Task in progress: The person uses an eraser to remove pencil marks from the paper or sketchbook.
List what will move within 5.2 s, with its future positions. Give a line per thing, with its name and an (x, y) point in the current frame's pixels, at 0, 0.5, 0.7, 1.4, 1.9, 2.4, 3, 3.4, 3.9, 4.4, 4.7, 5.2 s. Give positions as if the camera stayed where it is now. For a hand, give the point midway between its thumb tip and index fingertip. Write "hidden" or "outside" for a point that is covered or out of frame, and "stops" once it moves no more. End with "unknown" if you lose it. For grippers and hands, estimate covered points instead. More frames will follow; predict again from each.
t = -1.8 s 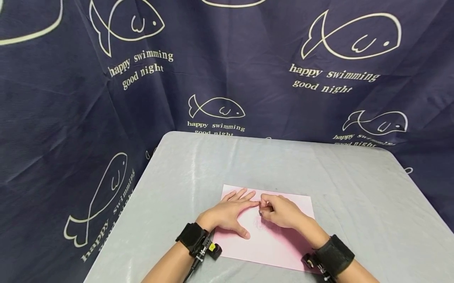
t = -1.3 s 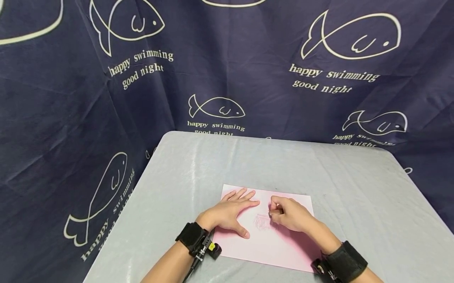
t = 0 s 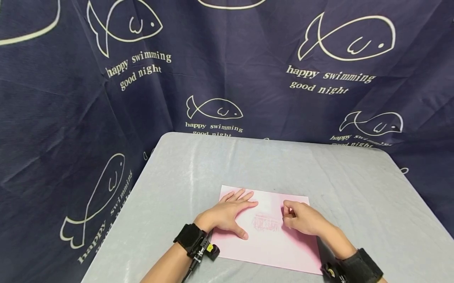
small dark eraser: (287, 218) (259, 211) (254, 209) (258, 212) (270, 214) (279, 217) (284, 218) (280, 213) (254, 209) (257, 211) (263, 212) (271, 215)
right hand: (287, 221) (258, 215) (251, 214) (258, 218) (270, 220) (279, 222) (284, 222) (277, 217) (251, 213) (256, 216) (261, 217) (271, 219)

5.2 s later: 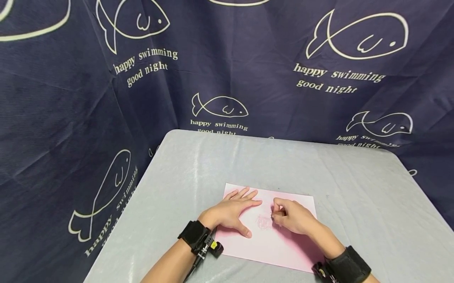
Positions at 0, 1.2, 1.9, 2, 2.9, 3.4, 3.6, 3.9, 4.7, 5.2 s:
small dark eraser: (275, 215) (262, 209) (266, 212) (269, 212) (260, 211) (257, 211) (258, 211) (266, 213) (285, 219) (290, 220)
right hand: (275, 219) (260, 212) (264, 216) (267, 217) (257, 214) (254, 216) (256, 217) (266, 219) (286, 223) (291, 225)

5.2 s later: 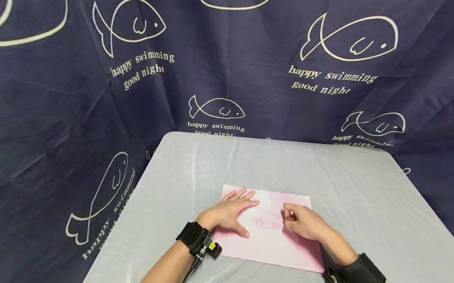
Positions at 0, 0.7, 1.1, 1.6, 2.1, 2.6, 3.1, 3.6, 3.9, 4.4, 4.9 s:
small dark eraser: (287, 219) (259, 210) (260, 212) (272, 216) (283, 218) (286, 217) (256, 210) (257, 211) (263, 214) (271, 217) (274, 217)
right hand: (287, 224) (256, 215) (258, 217) (271, 221) (284, 223) (284, 221) (253, 216) (255, 218) (262, 219) (271, 222) (273, 224)

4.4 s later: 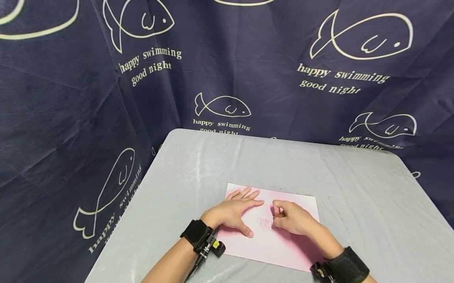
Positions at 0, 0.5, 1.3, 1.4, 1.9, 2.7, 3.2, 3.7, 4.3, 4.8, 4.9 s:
small dark eraser: (277, 217) (279, 218) (254, 213) (254, 214) (259, 223) (258, 211) (262, 223) (266, 230) (257, 214) (260, 221) (262, 223)
right hand: (276, 223) (278, 224) (252, 216) (251, 218) (257, 227) (254, 216) (260, 226) (264, 234) (254, 219) (258, 226) (260, 228)

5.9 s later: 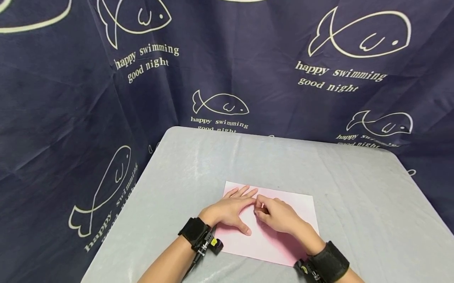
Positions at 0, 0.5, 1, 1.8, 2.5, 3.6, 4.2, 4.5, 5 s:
small dark eraser: (258, 211) (262, 222) (266, 228) (258, 213) (264, 226) (260, 211) (269, 226) (271, 228) (261, 213)
right hand: (255, 215) (262, 227) (265, 234) (256, 218) (265, 233) (257, 216) (269, 232) (270, 234) (259, 217)

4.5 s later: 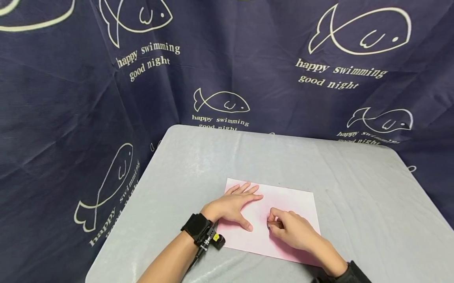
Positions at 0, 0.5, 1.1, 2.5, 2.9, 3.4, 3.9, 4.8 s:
small dark eraser: (272, 224) (262, 209) (264, 215) (262, 207) (268, 215) (276, 227) (274, 219) (271, 220)
right hand: (271, 230) (260, 214) (262, 220) (260, 212) (267, 221) (275, 233) (270, 222) (270, 225)

